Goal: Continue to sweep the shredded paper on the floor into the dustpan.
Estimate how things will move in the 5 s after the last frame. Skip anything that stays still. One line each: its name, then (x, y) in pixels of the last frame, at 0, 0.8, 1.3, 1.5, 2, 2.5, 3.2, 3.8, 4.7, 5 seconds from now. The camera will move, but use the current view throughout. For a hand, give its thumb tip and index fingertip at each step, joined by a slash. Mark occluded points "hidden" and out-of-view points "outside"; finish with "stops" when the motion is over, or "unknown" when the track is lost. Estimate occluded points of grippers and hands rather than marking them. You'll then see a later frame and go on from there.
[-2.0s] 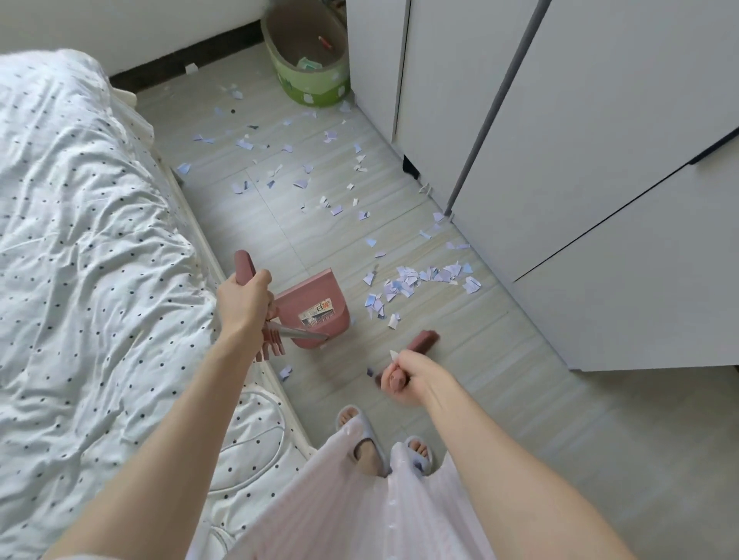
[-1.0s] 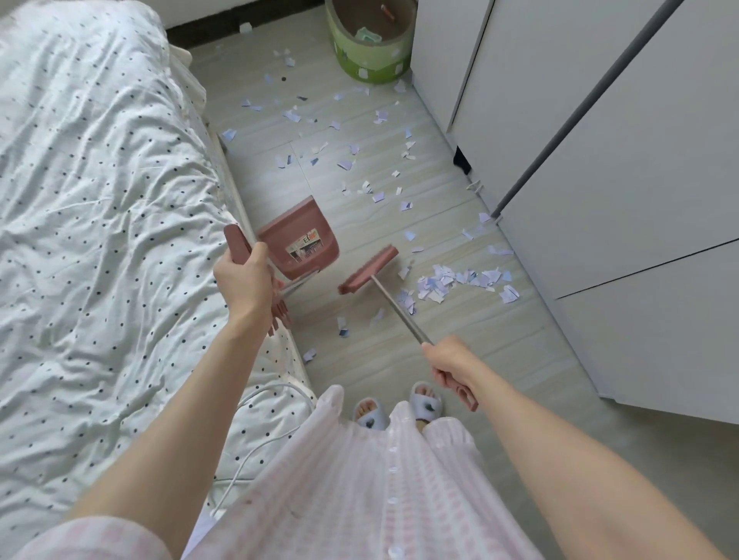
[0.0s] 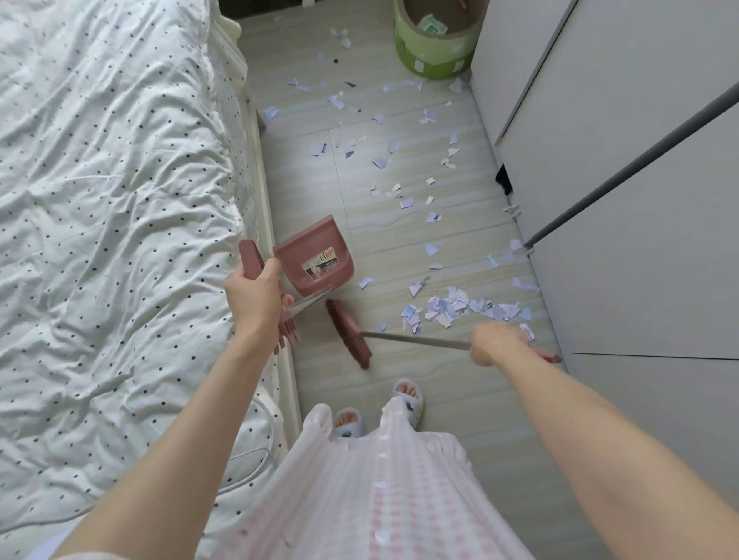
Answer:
pink long-handled dustpan: (314, 257) (347, 265) (369, 280) (388, 282) (437, 279) (443, 274) (419, 193) (427, 207) (375, 224) (358, 218)
pink broom with metal handle: (387, 336) (435, 327) (482, 287) (505, 276) (575, 362) (564, 355) (549, 212) (568, 235) (519, 258) (502, 291)
pile of shredded paper: (456, 306) (456, 306) (471, 288) (495, 297) (482, 272) (482, 272) (495, 224) (441, 189) stops
left hand: (275, 270)/(266, 278) (314, 260)/(306, 267) (335, 260)/(329, 267) (355, 250)/(348, 256) (409, 246)/(407, 252) (410, 227)/(406, 231) (387, 185)/(388, 188) (384, 192)/(384, 197) (346, 213)/(347, 217) (324, 209)/(323, 213)
right hand: (489, 343)/(482, 336) (537, 333)/(539, 323) (586, 322)/(583, 315) (617, 338)/(619, 340) (606, 427)/(607, 431) (560, 380)/(557, 374) (556, 250)/(552, 251) (553, 278)/(547, 285) (522, 286)/(513, 282) (481, 302)/(473, 298)

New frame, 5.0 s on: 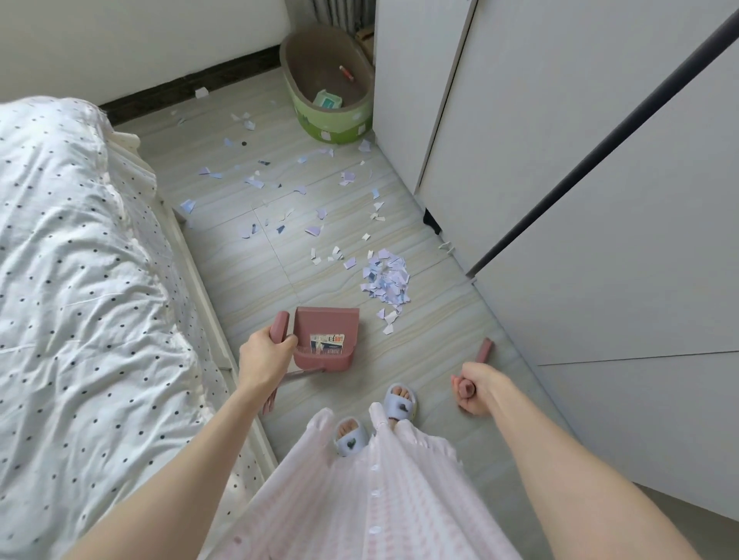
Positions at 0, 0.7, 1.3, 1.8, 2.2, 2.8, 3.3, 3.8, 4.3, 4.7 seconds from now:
pink long-handled dustpan: (326, 338) (295, 256) (287, 200) (272, 209) (255, 215) (236, 190) (217, 171) (205, 158) (141, 122) (100, 96)
pink broom with metal handle: (478, 365) (357, 212) (418, 195) (362, 170) (343, 155) (367, 139) (297, 120) (292, 115) (266, 156) (206, 128)
pile of shredded paper: (387, 278) (338, 197) (309, 207) (309, 207) (309, 207) (309, 207) (309, 207) (309, 207) (309, 207) (182, 91)
left hand: (289, 339)/(290, 346) (259, 253)/(261, 257) (253, 206)/(256, 207) (229, 215)/(224, 217) (218, 212)/(221, 218) (191, 183)/(194, 190) (181, 171)/(186, 177) (159, 156)/(161, 167) (90, 121)/(88, 122) (72, 104)/(66, 106)
right hand: (462, 378)/(456, 381) (371, 237)/(373, 227) (403, 213)/(396, 204) (372, 195)/(363, 188) (363, 186)/(356, 179) (376, 157)/(366, 153) (313, 136)/(303, 130) (310, 130)/(299, 120) (255, 177)/(238, 170) (211, 145)/(197, 130)

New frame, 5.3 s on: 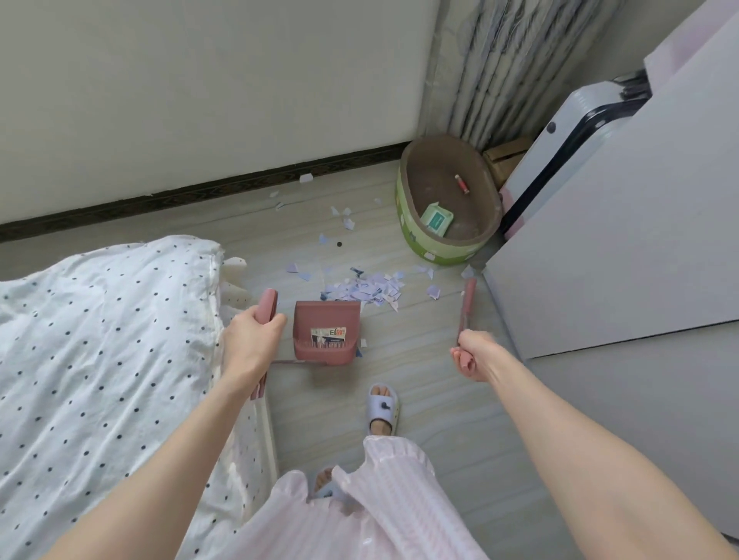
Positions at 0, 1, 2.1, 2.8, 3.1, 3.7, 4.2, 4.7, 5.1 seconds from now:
pink long-handled dustpan: (327, 331) (332, 275) (273, 220) (270, 233) (270, 239) (315, 306) (329, 310) stops
pink broom with metal handle: (465, 320) (426, 276) (342, 303) (354, 284) (353, 259) (347, 227) (361, 254) (364, 272) (388, 231)
pile of shredded paper: (369, 289) (383, 243) (345, 260) (347, 256) (352, 252) (354, 258) (356, 260) (350, 290) (345, 289)
left hand: (282, 317)/(278, 329) (284, 271)/(285, 280) (233, 267)/(229, 280) (224, 272)/(223, 288) (228, 276)/(223, 293) (278, 310)/(278, 315) (296, 311)/(298, 308) (301, 303)/(302, 300) (306, 307)/(308, 304)
right hand: (466, 344)/(458, 344) (434, 311)/(429, 318) (413, 334)/(426, 345) (421, 272)/(424, 269) (423, 264)/(431, 271) (419, 241)/(415, 239) (430, 262)/(425, 262) (458, 264)/(453, 264) (449, 265)/(445, 260)

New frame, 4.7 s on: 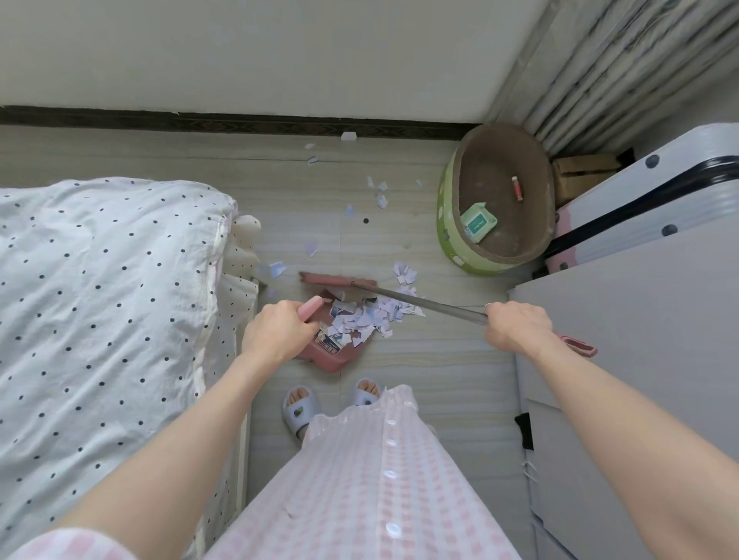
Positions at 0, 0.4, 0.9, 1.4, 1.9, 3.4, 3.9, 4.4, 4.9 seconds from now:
pink long-handled dustpan: (335, 337) (333, 332) (327, 338) (304, 353) (297, 362) (285, 388) (312, 404) (304, 451) (289, 452)
pink broom with metal handle: (388, 294) (428, 251) (391, 300) (372, 310) (416, 344) (328, 369) (374, 350) (338, 426) (333, 392)
pile of shredded paper: (367, 316) (361, 314) (355, 319) (323, 349) (314, 365) (287, 386) (314, 403) (307, 439) (291, 455)
left hand: (307, 321)/(309, 314) (311, 326)/(315, 319) (306, 317)/(300, 319) (288, 329)/(280, 328) (283, 353)/(279, 350) (266, 373)/(261, 377) (284, 415)/(287, 403) (275, 449)/(275, 441) (261, 459)/(261, 462)
right hand: (502, 323)/(494, 316) (489, 317)/(485, 305) (458, 356)/(452, 346) (454, 378)/(460, 369) (449, 417)/(449, 405) (406, 422)/(412, 437) (437, 398)/(433, 398) (418, 457)/(418, 463) (419, 416)/(426, 433)

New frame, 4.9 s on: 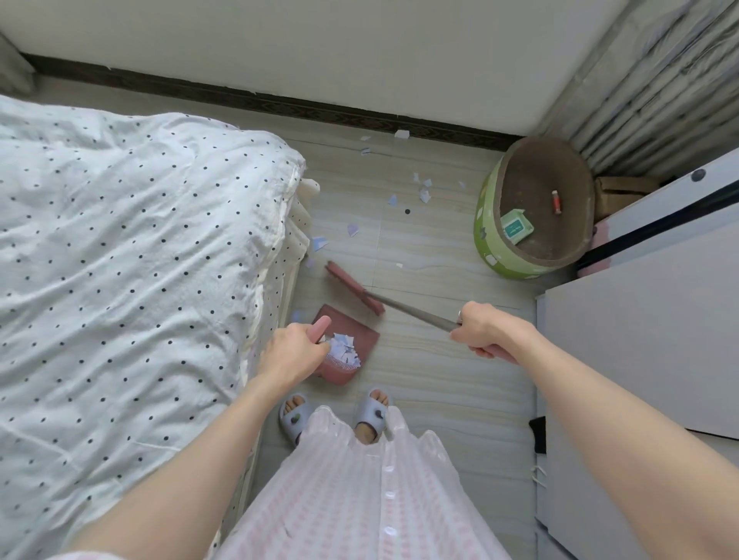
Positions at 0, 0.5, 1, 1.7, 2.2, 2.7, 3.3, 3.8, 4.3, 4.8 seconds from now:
pink long-handled dustpan: (344, 345) (359, 314) (370, 333) (321, 408) (292, 441) (357, 346) (383, 236) (348, 198) (370, 124) (370, 48)
pink broom with metal handle: (389, 303) (411, 252) (394, 314) (357, 336) (302, 382) (367, 295) (358, 214) (368, 184) (399, 99) (377, 52)
pile of shredded paper: (343, 352) (360, 320) (372, 338) (320, 413) (288, 447) (349, 348) (378, 240) (343, 201) (367, 126) (366, 50)
left hand: (320, 344)/(319, 349) (342, 322)/(331, 330) (356, 324)/(355, 325) (293, 403)/(289, 409) (266, 446)/(258, 461) (317, 349)/(315, 354) (345, 258)/(340, 257) (316, 212)/(304, 202) (339, 123)/(333, 125) (342, 57)/(332, 49)
right hand: (464, 333)/(471, 345) (452, 296)/(448, 294) (475, 338)/(484, 348) (414, 373)/(425, 382) (348, 415)/(355, 432) (444, 317)/(447, 318) (429, 237)/(436, 250) (433, 206)/(438, 212) (454, 127)/(462, 135) (426, 84)/(430, 85)

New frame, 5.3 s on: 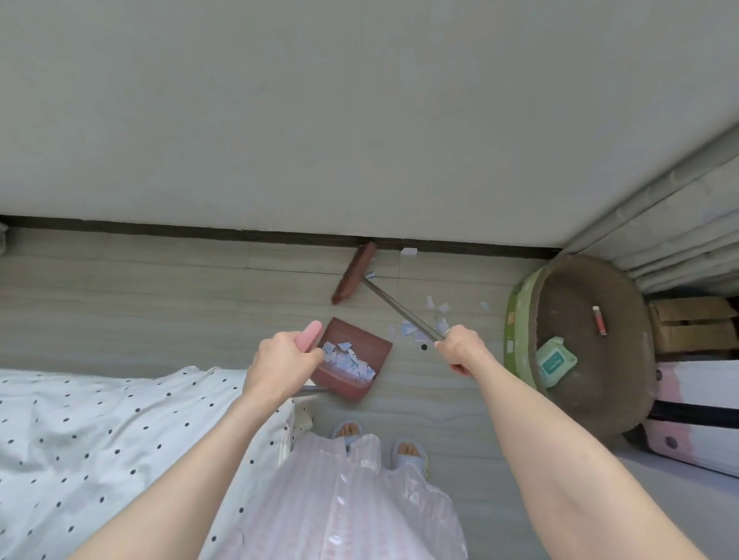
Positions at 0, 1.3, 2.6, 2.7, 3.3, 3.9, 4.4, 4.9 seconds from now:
pink long-handled dustpan: (350, 359) (348, 351) (368, 373) (370, 375) (367, 407) (381, 406) (421, 411) (426, 407)
pink broom with metal handle: (381, 294) (426, 299) (474, 373) (479, 372) (439, 345) (470, 369) (524, 339) (494, 376)
pile of shredded paper: (346, 363) (345, 354) (366, 380) (369, 387) (360, 410) (378, 412) (415, 422) (421, 418)
left hand: (308, 349)/(296, 363) (324, 336)/(321, 347) (354, 355)/(351, 345) (358, 364)/(355, 352) (331, 374)/(335, 361) (359, 392)/(360, 377) (397, 409)/(396, 415) (407, 405)/(404, 407)
right hand: (443, 341)/(451, 354) (452, 366)/(447, 386) (500, 430)/(496, 433) (518, 420)/(516, 425) (480, 394)/(485, 427) (557, 428)/(559, 442) (584, 421)/(585, 408) (563, 469)/(546, 457)

